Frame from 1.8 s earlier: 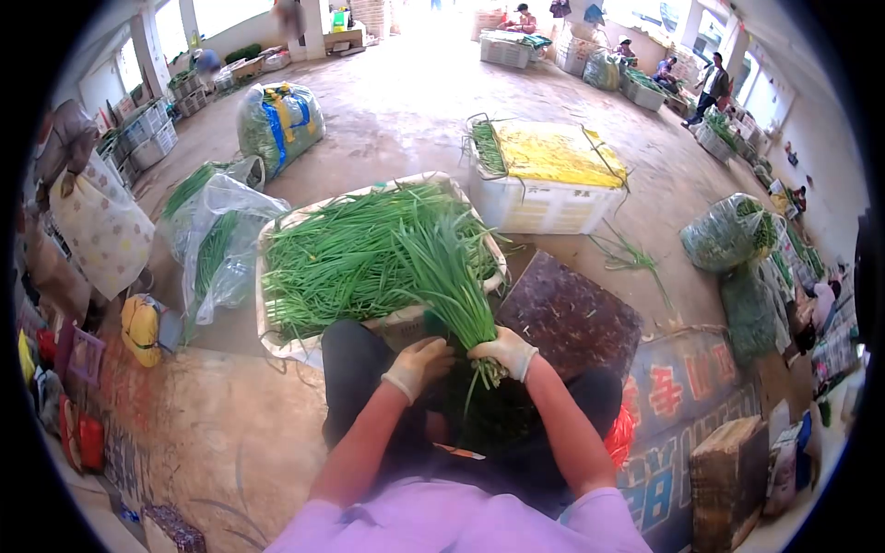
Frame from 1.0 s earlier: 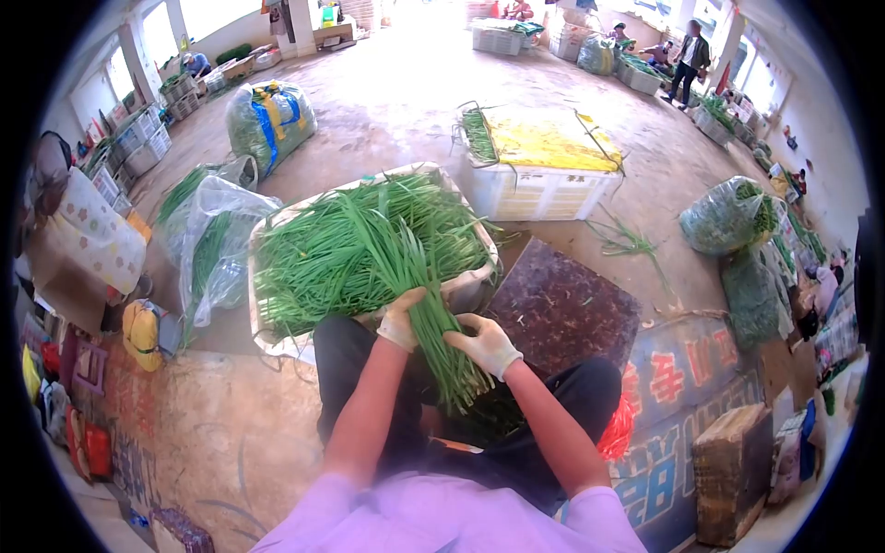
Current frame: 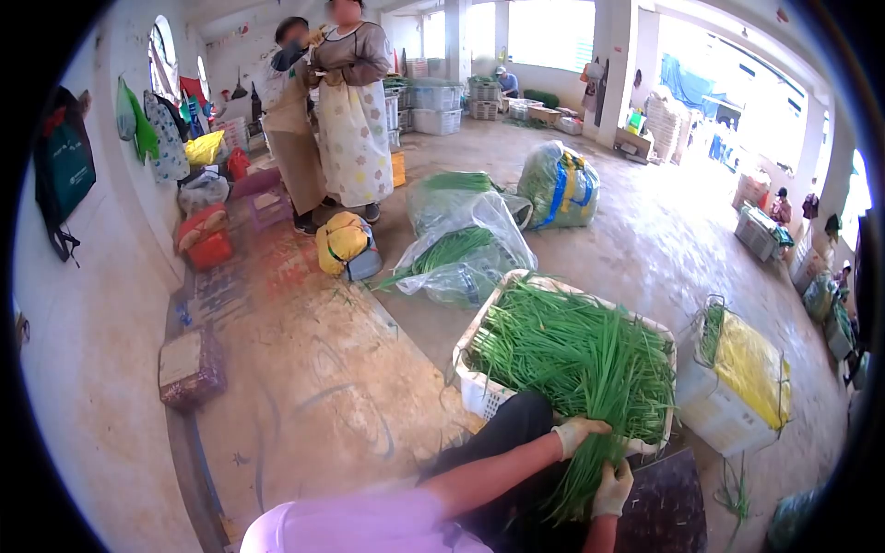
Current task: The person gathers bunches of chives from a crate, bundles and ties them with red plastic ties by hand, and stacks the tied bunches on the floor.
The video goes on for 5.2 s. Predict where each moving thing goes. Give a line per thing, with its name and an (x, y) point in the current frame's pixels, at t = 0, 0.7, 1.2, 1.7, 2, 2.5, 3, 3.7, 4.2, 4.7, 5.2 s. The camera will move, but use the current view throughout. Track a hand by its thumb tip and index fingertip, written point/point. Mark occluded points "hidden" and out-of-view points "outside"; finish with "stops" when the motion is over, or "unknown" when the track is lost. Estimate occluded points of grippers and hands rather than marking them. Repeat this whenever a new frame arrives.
bunch of green chives: (599, 412) (598, 380) (592, 380) (609, 383) (612, 392) (580, 382) (592, 378) (593, 382) (603, 388) (582, 368) (570, 362)
left hand: (606, 430)/(613, 430) (601, 357)/(605, 360) (593, 355)/(599, 358) (623, 392)/(624, 374) (623, 396)/(627, 384) (582, 361)/(585, 357) (594, 357)/(599, 358) (590, 356)/(597, 356) (598, 364)/(604, 364) (597, 369)/(604, 366) (587, 364)/(593, 363)
right hand: (608, 459)/(605, 451) (638, 480)/(646, 472) (661, 489)/(656, 485) (652, 453)/(651, 454) (646, 450)/(648, 445) (697, 491)/(690, 490) (627, 468)/(613, 466) (651, 464)/(651, 464) (643, 456)/(646, 457) (647, 462)/(643, 464) (623, 461)/(628, 458)

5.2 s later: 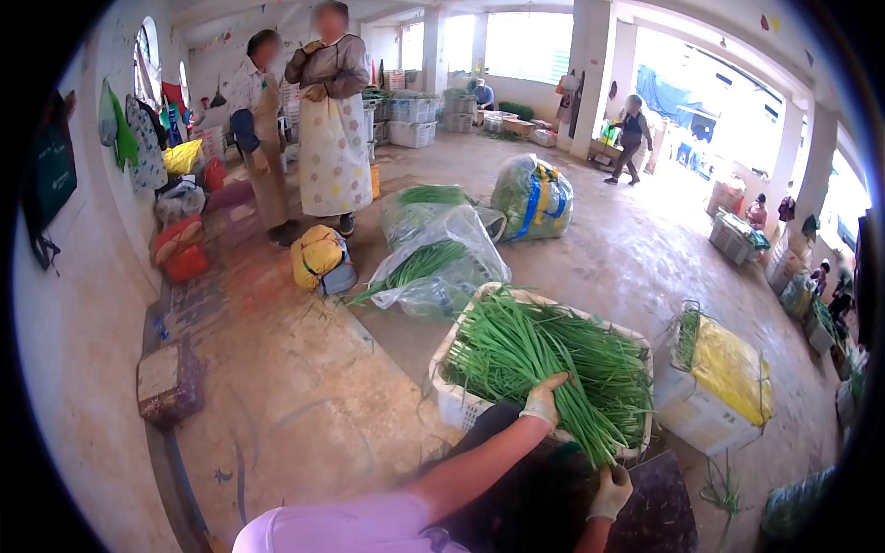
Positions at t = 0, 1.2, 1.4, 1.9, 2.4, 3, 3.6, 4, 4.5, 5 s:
bunch of green chives: (546, 373) (529, 370) (540, 375) (534, 381) (516, 366) (539, 376) stops
left hand: (563, 375)/(569, 373) (544, 360)/(550, 358) (543, 370)/(544, 362) (532, 355)/(539, 357) (508, 342)/(521, 340) (553, 374)/(559, 371) stops
right hand: (604, 466)/(609, 463) (593, 494)/(595, 493) (540, 539)/(545, 538) (556, 515)/(559, 517) unknown

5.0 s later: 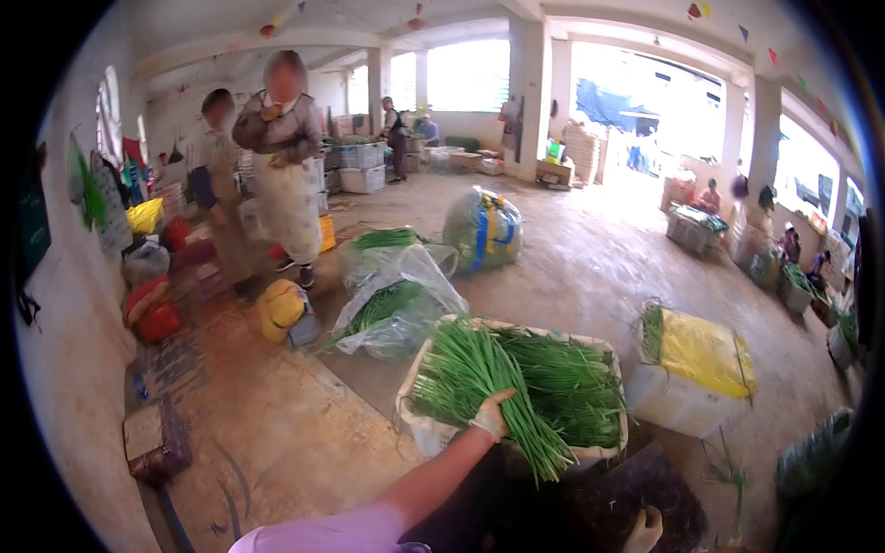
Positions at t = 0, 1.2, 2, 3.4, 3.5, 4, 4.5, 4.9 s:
bunch of green chives: (503, 393) (532, 417) (579, 399) (528, 427) (532, 424) (532, 419) (522, 419) (533, 420)
left hand: (509, 392)/(515, 386) (535, 417)/(547, 422) (556, 428)/(556, 414) (535, 408)/(541, 404) (537, 406)/(542, 402) (540, 402)/(538, 403) (524, 395)/(525, 398) (533, 396)/(531, 397)
right hand: (642, 511)/(647, 504) (549, 513)/(600, 474) (562, 470)/(571, 458) (654, 499)/(655, 495) (618, 503)/(626, 493) (558, 480)/(564, 477) (582, 484)/(585, 480) (576, 470)/(583, 464)

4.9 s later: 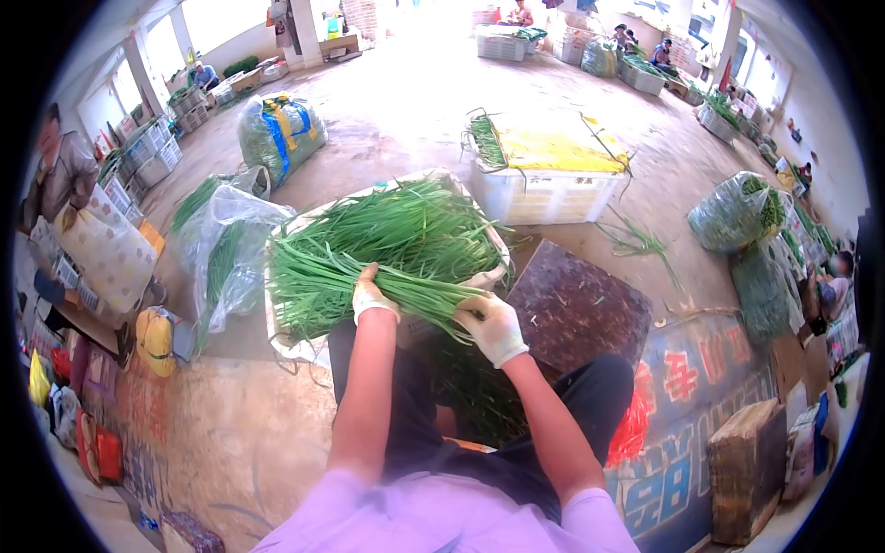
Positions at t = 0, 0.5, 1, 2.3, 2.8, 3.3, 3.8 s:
bunch of green chives: (384, 285) (384, 283) (345, 286) (363, 288) stops
left hand: (373, 261)/(375, 262) (376, 259)/(381, 260) (340, 268)/(346, 264) (357, 266)/(359, 265) (368, 268)/(372, 267) (364, 262)/(366, 262) (352, 262)/(361, 261)
right hand: (458, 314)/(462, 304) (471, 309)/(474, 300) (584, 285)/(581, 280) (455, 350)/(459, 338) (446, 329)/(451, 323) (448, 344)/(452, 331) (465, 327)/(469, 324)

